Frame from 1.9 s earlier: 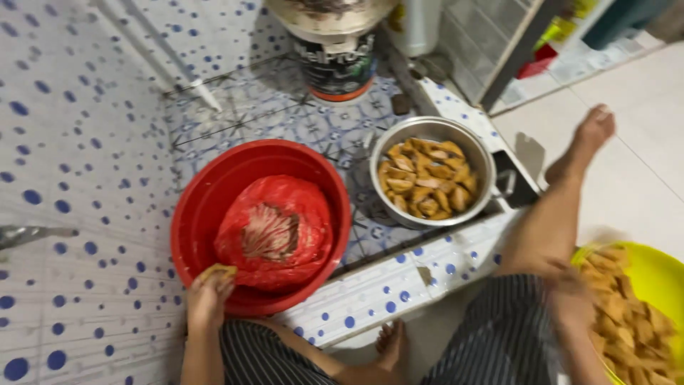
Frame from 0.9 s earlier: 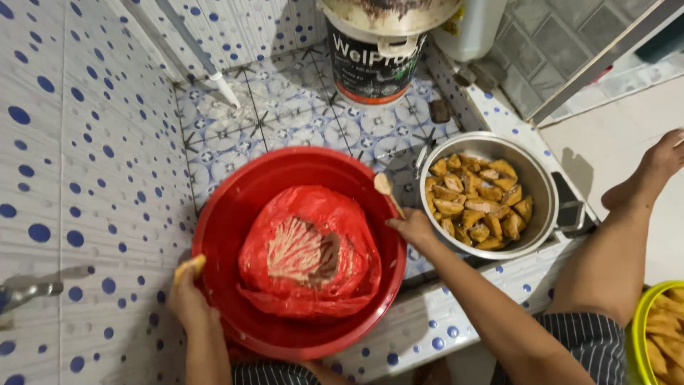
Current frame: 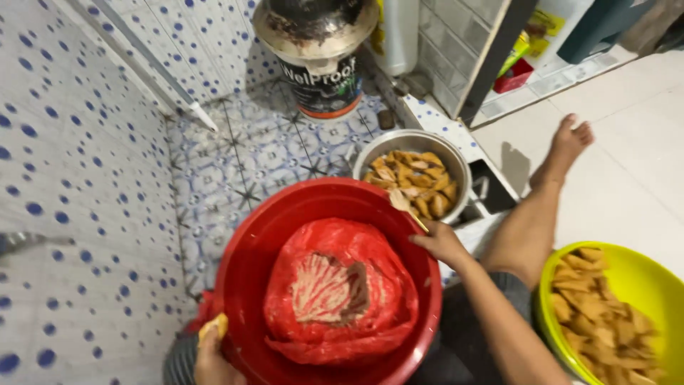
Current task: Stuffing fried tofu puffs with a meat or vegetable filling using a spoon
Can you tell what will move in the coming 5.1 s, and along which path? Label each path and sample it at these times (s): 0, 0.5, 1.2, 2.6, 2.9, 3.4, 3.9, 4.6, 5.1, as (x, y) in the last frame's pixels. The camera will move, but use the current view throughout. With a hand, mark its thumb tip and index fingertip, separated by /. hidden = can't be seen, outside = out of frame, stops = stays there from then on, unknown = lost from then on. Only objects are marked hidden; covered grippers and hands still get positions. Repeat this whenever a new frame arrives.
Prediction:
red plastic basin with bag of filling: (327, 287) (335, 298) (339, 304) stops
metal spoon: (407, 210) (421, 230) (351, 268) hidden hidden (364, 300) (351, 282) (349, 295) (375, 295)
fried tofu puff: (214, 326) (223, 321) (340, 297) (316, 276) (314, 277) (310, 277) (323, 283) (326, 285) (314, 276)
left hand: (216, 328)/(216, 321) (224, 324)/(223, 315) (342, 303)/(341, 286) (312, 281)/(310, 267) (311, 282)/(310, 267) (307, 283)/(304, 273) (318, 287)/(317, 284) (313, 289)/(317, 283) (303, 284)/(307, 276)
right hand: (413, 237)/(414, 235) (423, 260)/(429, 257) (346, 305)/(349, 289) (368, 315)/(374, 288) (383, 308)/(385, 304) (391, 298)/(380, 300) (374, 310)/(364, 290) (390, 323)/(363, 299) (414, 325)/(387, 302)

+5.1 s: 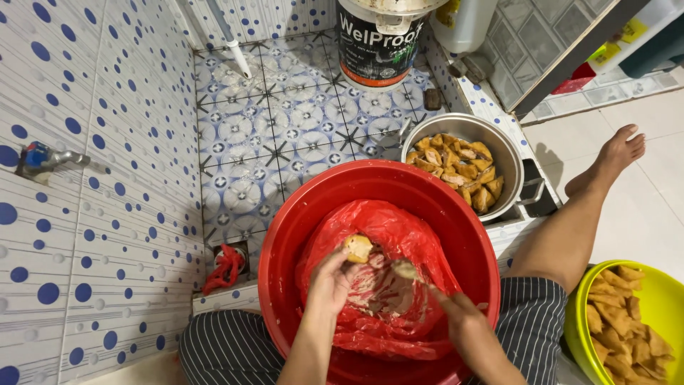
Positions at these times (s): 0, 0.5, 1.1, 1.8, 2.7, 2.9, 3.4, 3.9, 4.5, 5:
metal spoon: (418, 278) (404, 277) (419, 265) hidden (412, 291) (417, 272) (394, 264) (392, 279) (398, 267) (407, 254)
fried tofu puff: (358, 248) (379, 259) (381, 266) (368, 253) (364, 251) (364, 252) (370, 258) (365, 260) (366, 257) (378, 266)
left hand: (348, 255)/(349, 247) (373, 267)/(367, 250) (373, 270)/(371, 261) (364, 256)/(357, 248) (360, 254)/(356, 248) (359, 252)/(357, 247) (360, 259)/(362, 255) (351, 258)/(353, 257) (359, 258)/(357, 252) (370, 267)/(368, 257)
right hand: (455, 314)/(431, 287) (429, 301)/(415, 283) (446, 293)/(437, 273) (425, 288)/(423, 294) (434, 296)/(427, 293) (445, 284)/(436, 279) (419, 295)/(408, 275) (422, 312)/(411, 290) (422, 296)/(412, 280) (436, 294)/(422, 269)

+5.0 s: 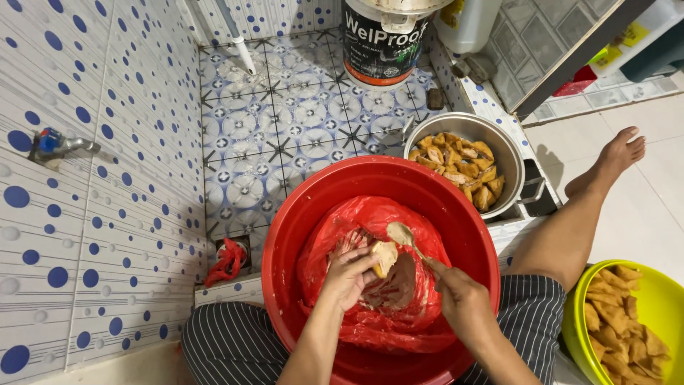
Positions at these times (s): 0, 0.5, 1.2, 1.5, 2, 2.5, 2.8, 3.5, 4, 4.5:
metal spoon: (413, 246) (428, 246) (404, 241) (395, 244) (393, 245) (518, 150) (515, 148) (657, 304) (654, 272) (431, 256)
fried tofu puff: (384, 258) (374, 249) (387, 270) (391, 276) (397, 279) (498, 171) (495, 178) hidden hidden hidden
fried tofu puff: hidden hidden hidden hidden hidden hidden hidden hidden (620, 294) (415, 286)
left hand: (376, 258)/(373, 249) (364, 252)/(364, 245) (379, 266)/(379, 259) (381, 263)/(389, 262) (386, 268)/(400, 269) (370, 253)/(377, 248) (366, 254)/(371, 249) (363, 251)/(368, 247) (362, 256)/(363, 248) (418, 297)/(416, 268)
right hand: (441, 285)/(428, 260) (456, 281)/(442, 259) (420, 265)/(413, 251) (408, 286)/(400, 250) (411, 281)/(409, 267) (500, 174)/(513, 174) (501, 171)/(510, 169) (612, 318)/(625, 322) (611, 286)/(619, 291) (421, 286)/(422, 287)

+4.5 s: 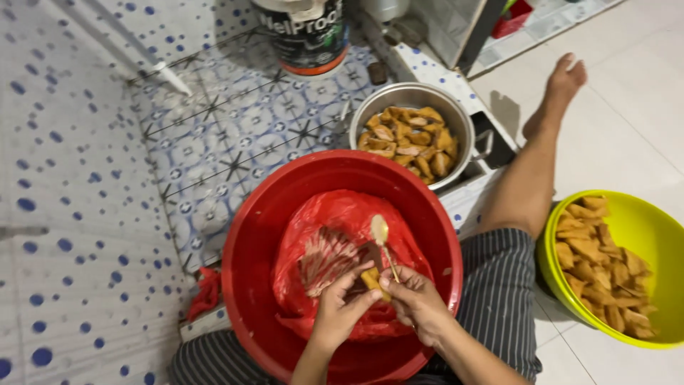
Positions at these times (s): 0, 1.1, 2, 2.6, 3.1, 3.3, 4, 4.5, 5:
metal spoon: (386, 247) (364, 259) hidden hidden hidden (380, 288) (350, 274) (351, 275) (353, 284)
fried tofu puff: (375, 282) (359, 300) (344, 279) (338, 279) (336, 279) stops
left hand: (378, 293)/(373, 263) (355, 303)/(357, 286) (345, 283)/(337, 269) (339, 284)/(331, 269) (337, 283)/(328, 269) (332, 283)/(323, 268) (323, 281)/(322, 274) stops
right hand: (381, 280)/(383, 280) (370, 298)/(364, 287) (403, 277)/(394, 278) (376, 271)/(380, 280) (385, 287)/(384, 287) (394, 281)/(389, 285) (378, 295)/(367, 282) (382, 301)/(367, 286) (398, 307)/(369, 291)

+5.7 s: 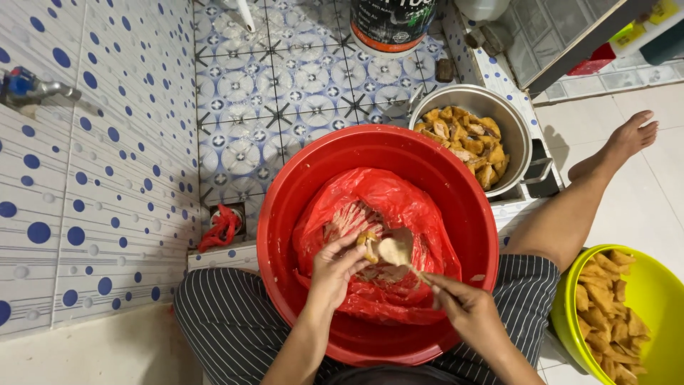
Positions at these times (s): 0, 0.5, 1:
metal spoon: (409, 266) (400, 276) (394, 257)
right hand: (436, 298)/(425, 275) (429, 296)/(413, 283) (426, 293)/(415, 273)

